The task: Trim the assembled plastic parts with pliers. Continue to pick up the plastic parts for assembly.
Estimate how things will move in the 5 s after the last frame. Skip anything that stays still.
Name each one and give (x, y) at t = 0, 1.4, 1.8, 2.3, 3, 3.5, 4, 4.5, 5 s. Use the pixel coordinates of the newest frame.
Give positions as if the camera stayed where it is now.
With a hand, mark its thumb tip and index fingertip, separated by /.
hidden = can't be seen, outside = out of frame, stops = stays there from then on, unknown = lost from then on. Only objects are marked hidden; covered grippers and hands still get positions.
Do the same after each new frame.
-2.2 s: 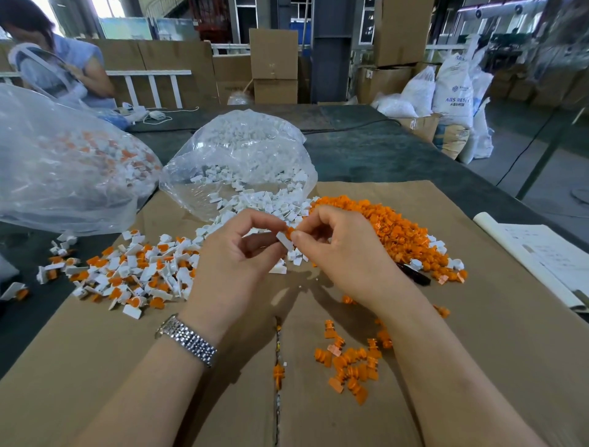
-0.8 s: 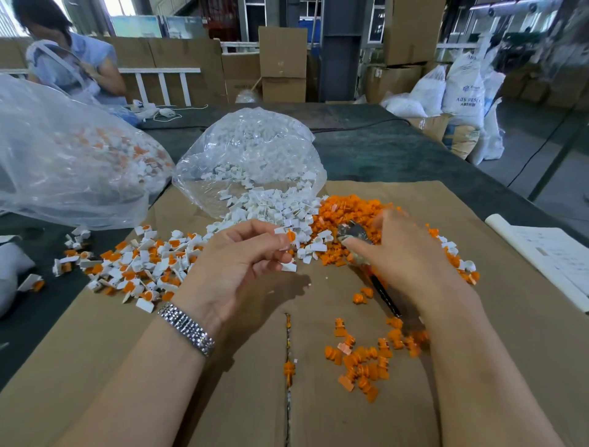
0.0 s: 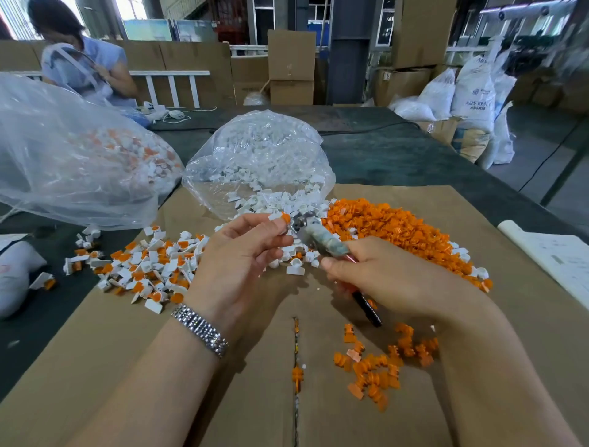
pliers with red and black handles: (331, 247) (355, 236) (427, 282) stops
white and orange plastic clip: (281, 218) (294, 231) (301, 237) (305, 242) hidden hidden hidden hidden hidden
small white plastic part: hidden hidden hidden hidden hidden (297, 269) (302, 248) (300, 237) (301, 228)
small orange plastic part: hidden hidden hidden hidden hidden (330, 250) (320, 244) (309, 236) (309, 233)
left hand: (286, 224)/(277, 218) (283, 225)/(291, 225) (295, 237)/(296, 234) (300, 242)/(297, 240) (261, 238)/(260, 229) (316, 263)/(305, 252) (300, 249)/(302, 246) (296, 238)/(298, 234) (304, 247)/(303, 226)
right hand: (320, 260)/(336, 284) (345, 246)/(361, 236) (323, 235)/(341, 230) (309, 239)/(309, 238) (339, 266)/(336, 256) (333, 249)/(332, 243) (323, 234)/(323, 230) (318, 232)/(316, 233) (315, 231)/(313, 231)

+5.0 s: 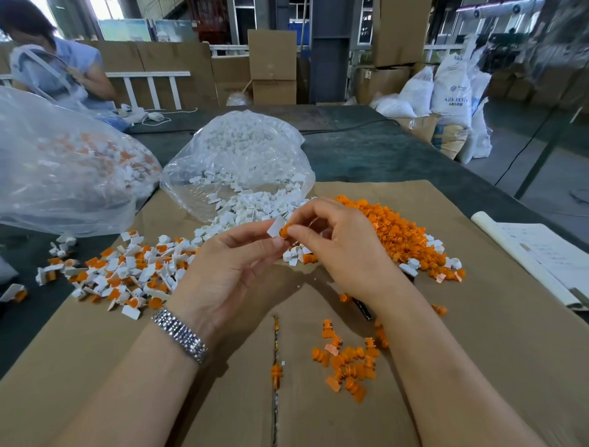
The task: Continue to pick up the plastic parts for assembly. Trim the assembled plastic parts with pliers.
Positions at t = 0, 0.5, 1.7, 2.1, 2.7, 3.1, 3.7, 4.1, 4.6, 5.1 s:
pliers with red and black handles: (363, 310) (363, 310) (363, 310) (363, 310) (363, 310) (363, 310) (335, 258) (323, 225) (291, 245) (281, 248)
small white plastic part: (276, 227) (280, 232) (274, 232) (275, 232) (272, 232) (275, 237) (265, 238) (262, 229) (257, 225) (257, 230)
small orange plastic part: (284, 231) (286, 229) (281, 234) (280, 232) (278, 229) (281, 233) (270, 232) (262, 223) (259, 220) (258, 224)
left hand: (279, 245)/(279, 225) (282, 237)/(271, 242) (275, 237)/(273, 241) (278, 236)/(274, 241) (275, 237)/(265, 237) (274, 240)/(270, 241) (269, 239)/(261, 238) (260, 228)/(255, 228) (258, 226)/(254, 227) (258, 232)/(249, 232)
right hand: (290, 229)/(288, 229) (284, 230)/(298, 246) (283, 242)/(280, 227) (284, 228)/(283, 234) (289, 231)/(283, 224) (291, 232)/(286, 227) (325, 273)/(354, 259) (320, 237)/(325, 249) (280, 253)/(300, 275) (275, 256)/(298, 275)

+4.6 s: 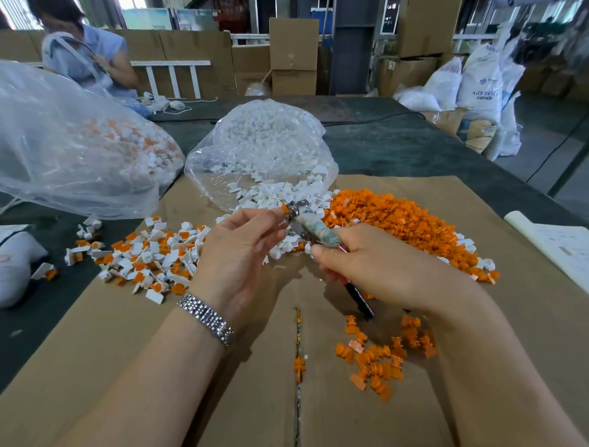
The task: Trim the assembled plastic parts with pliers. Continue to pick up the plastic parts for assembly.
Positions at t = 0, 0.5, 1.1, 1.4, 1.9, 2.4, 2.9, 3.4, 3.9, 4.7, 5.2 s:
pliers with red and black handles: (325, 236) (318, 238) (318, 234) (358, 231) (356, 245) (399, 298) stops
small white plastic part: (283, 215) (281, 220) (268, 214) (294, 222) (306, 230) hidden hidden hidden hidden hidden hidden
small orange plastic part: (284, 209) (283, 214) (270, 209) (299, 216) (313, 227) hidden hidden hidden hidden hidden hidden
small white plastic part: hidden hidden hidden hidden hidden hidden hidden (286, 244) (311, 227) (307, 229) (301, 221)
left hand: (283, 216)/(279, 217) (283, 222)/(274, 221) (271, 213)/(261, 218) (289, 219)/(291, 220) (300, 221)/(302, 222) (238, 227)/(228, 218) (312, 258)/(319, 253) (302, 244)/(305, 240) (304, 231)/(308, 225) (313, 237)/(306, 222) (304, 234)/(309, 217)
right hand: (306, 245)/(325, 268) (300, 247)/(323, 267) (293, 242)/(327, 261) (342, 243)/(371, 231) (338, 260)/(373, 243) (338, 256)/(336, 251) (327, 261)/(331, 256) (330, 232)/(330, 232) (324, 214)/(322, 216) (314, 220)/(314, 222) (316, 232)/(317, 211)

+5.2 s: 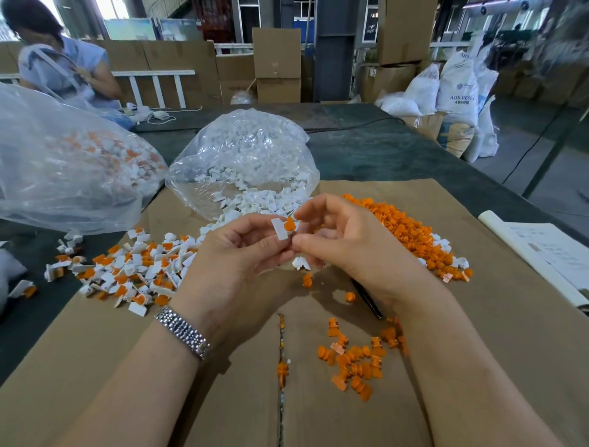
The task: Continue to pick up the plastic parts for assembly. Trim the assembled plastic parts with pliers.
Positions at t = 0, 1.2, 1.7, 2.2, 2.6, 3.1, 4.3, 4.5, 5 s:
pliers with red and black handles: (364, 296) (364, 296) (341, 235) (310, 243) (306, 246) (295, 242) (389, 258) stops
small white plastic part: (280, 229) (275, 233) (273, 232) (268, 224) (267, 226) (264, 227) hidden hidden hidden
small orange plastic part: (290, 224) (283, 235) (277, 227) (273, 220) (270, 221) (266, 223) hidden hidden hidden
small white plastic part: hidden hidden hidden hidden hidden hidden (301, 262) (299, 263) (289, 249)
small orange plastic part: (307, 279) (307, 279) (307, 279) (307, 279) (307, 279) (307, 279) (307, 279) (306, 273) (300, 256)
left hand: (284, 241)/(288, 225) (281, 241)/(276, 241) (276, 233)/(273, 231) (272, 223)/(272, 226) (271, 225)/(269, 229) (268, 232)/(268, 232) (291, 256)/(296, 240) (302, 261)/(309, 246) (291, 256)/(293, 249)
right hand: (295, 239)/(295, 219) (303, 240)/(303, 215) (338, 247)/(357, 258) (301, 252)/(311, 275) (289, 253)/(307, 276) (283, 252)/(302, 269) (291, 265)/(313, 261) (295, 279)/(310, 271) (310, 229)/(315, 231)

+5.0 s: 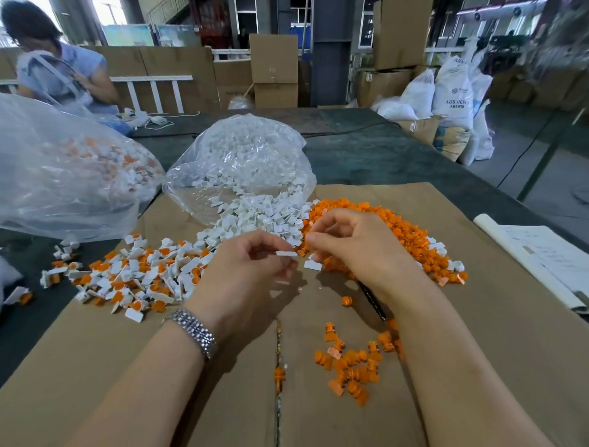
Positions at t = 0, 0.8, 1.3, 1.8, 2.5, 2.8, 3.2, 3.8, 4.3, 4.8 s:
pliers with red and black handles: (368, 295) (368, 295) (368, 295) (368, 295) (347, 256) (340, 227) (303, 249) (289, 247) (289, 244) (338, 248)
small white plastic part: (286, 253) (279, 235) (281, 235) (280, 231) (268, 240) (263, 230) (262, 228) (262, 233) (261, 233) (267, 238)
small orange plastic part: (296, 261) (287, 229) (291, 235) (289, 235) (272, 237) (264, 225) (263, 224) (261, 227) (261, 225) (269, 233)
left hand: (288, 260)/(290, 254) (280, 243)/(285, 228) (280, 248)/(290, 232) (279, 239)/(287, 230) (271, 241)/(264, 239) (263, 231)/(265, 228) (262, 226)/(263, 224) (264, 235)/(260, 233) (263, 231)/(263, 232) (261, 231)/(265, 236)
right hand: (306, 233)/(311, 236) (291, 228)/(293, 234) (296, 242)/(285, 222) (292, 241)/(284, 226) (339, 267)/(369, 256) (332, 234)/(340, 251) (289, 256)/(310, 276) (276, 256)/(303, 274) (272, 250)/(300, 278) (327, 258)/(354, 243)

